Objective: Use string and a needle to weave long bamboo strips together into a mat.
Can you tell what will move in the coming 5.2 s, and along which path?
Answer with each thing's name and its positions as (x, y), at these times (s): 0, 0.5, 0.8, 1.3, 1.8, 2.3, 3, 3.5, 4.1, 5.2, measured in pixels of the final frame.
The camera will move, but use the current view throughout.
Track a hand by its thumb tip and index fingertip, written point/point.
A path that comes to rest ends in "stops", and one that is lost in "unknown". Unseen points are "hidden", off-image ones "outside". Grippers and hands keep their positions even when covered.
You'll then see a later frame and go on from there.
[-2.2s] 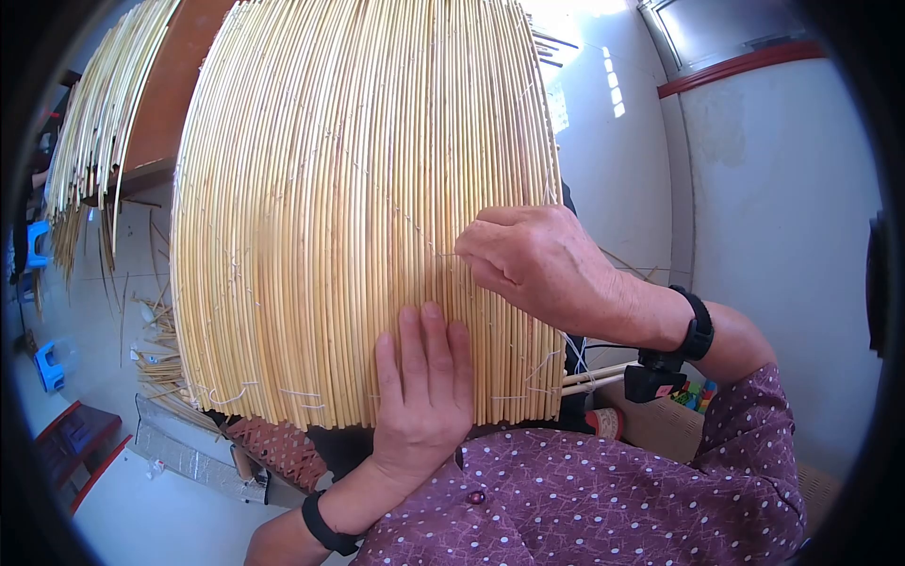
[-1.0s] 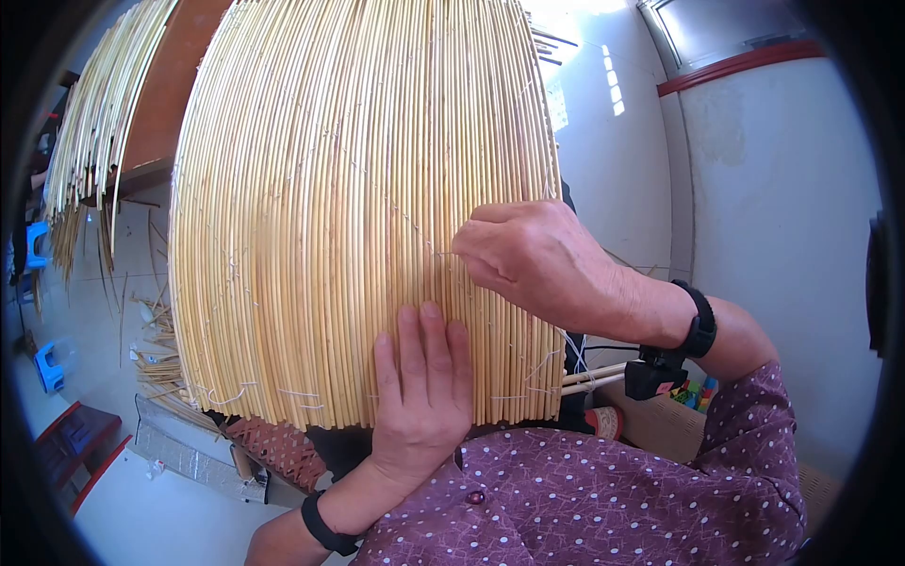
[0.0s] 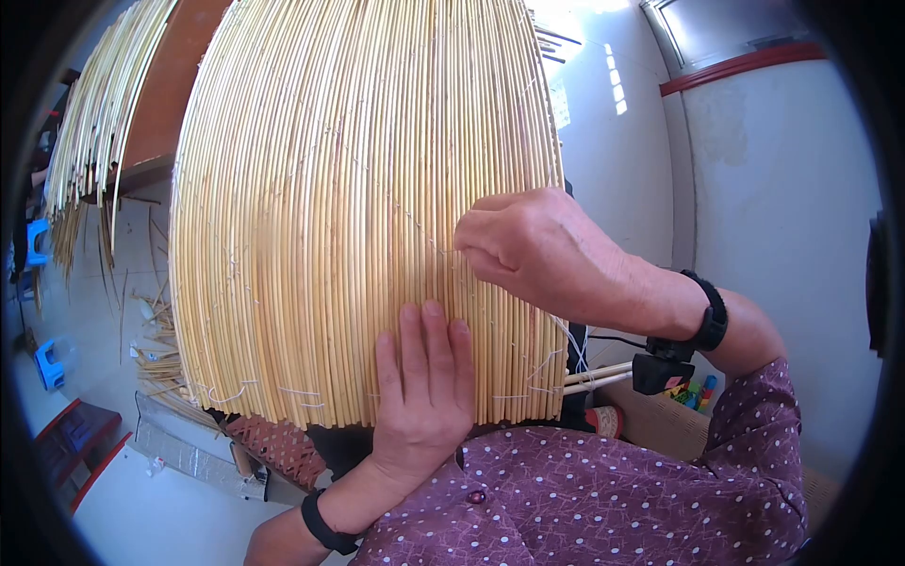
bamboo strip mat: (368, 204) (369, 205) (369, 206) (346, 206) (309, 192) (312, 214) (329, 207) (326, 210) (327, 218) (270, 193)
needle with white string: (451, 250) (450, 251) (451, 252) (445, 260) (420, 258) (418, 258) (437, 258) (424, 260) (420, 266) (417, 267)
right hand: (478, 248)/(494, 248) (476, 251)/(485, 247) (477, 250)/(490, 250) (473, 262)/(494, 257) (432, 243)/(450, 244) (426, 246)/(441, 244) (463, 267)/(466, 254) (437, 267)/(435, 247) (427, 269)/(434, 254) (424, 282)/(416, 249)

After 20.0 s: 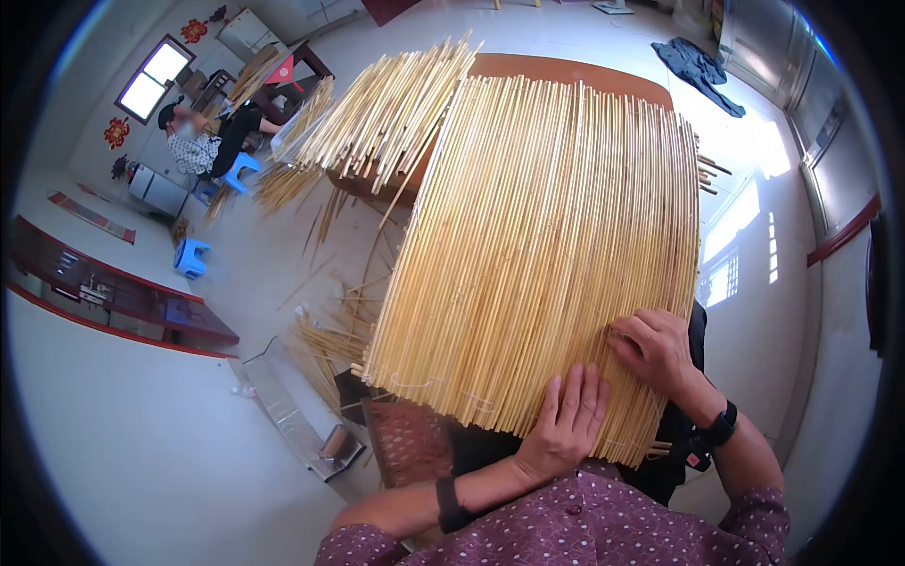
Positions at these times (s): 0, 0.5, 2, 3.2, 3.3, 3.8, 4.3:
bamboo strip mat: (544, 253) (558, 262) (576, 281) (552, 267) (554, 272) (579, 285) (578, 281)
needle with white string: (614, 331) (613, 328) (620, 331) (635, 338) (639, 338) (632, 336) (627, 336)
right hand: (617, 342)/(622, 328) (618, 339)/(622, 331) (623, 333)/(628, 329) (632, 354)/(633, 322) (634, 353)/(636, 323) (647, 342)/(647, 319) (640, 345)/(642, 330)

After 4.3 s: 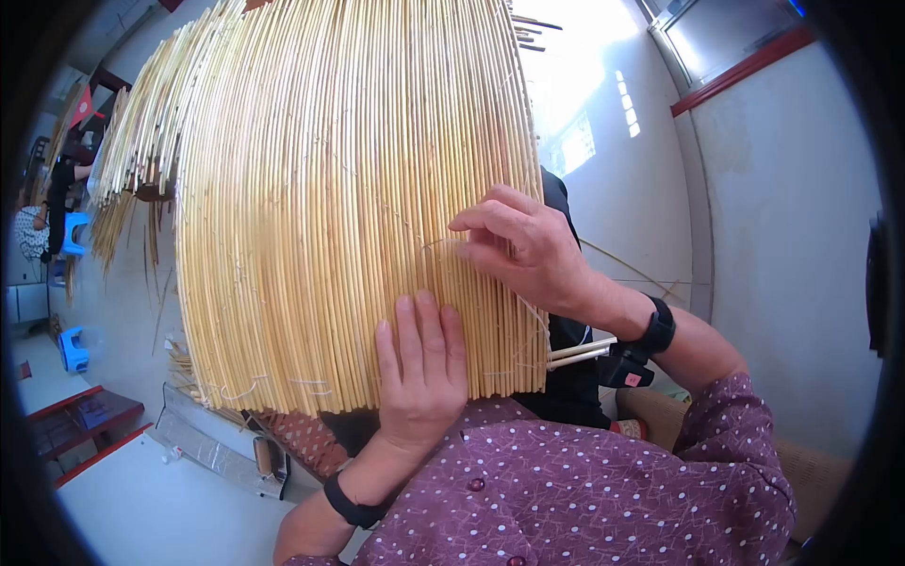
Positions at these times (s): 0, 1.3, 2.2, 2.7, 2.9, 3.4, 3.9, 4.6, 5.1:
bamboo strip mat: (361, 195) (361, 208) (361, 209) (372, 212) (391, 219) (439, 228) (440, 229) (428, 228) (427, 231)
needle with white string: (444, 242) (413, 253) (412, 257) (438, 225) (438, 225) (438, 225) (438, 225) (437, 238) (444, 247)
left hand: (444, 348)/(440, 307) (442, 348)/(441, 306) (444, 348)/(442, 306) (441, 351)/(438, 305) (445, 353)/(444, 306) (473, 361)/(446, 295) (475, 371)/(443, 302) (457, 370)/(442, 308) (448, 367)/(448, 320)
right hand: (470, 246)/(465, 226) (438, 245)/(452, 242) (436, 248)/(445, 243) (568, 200)/(566, 169) (649, 260)/(643, 255) (495, 313)/(480, 306) (502, 291)/(481, 289) (503, 281)/(482, 282) (506, 274)/(485, 278)

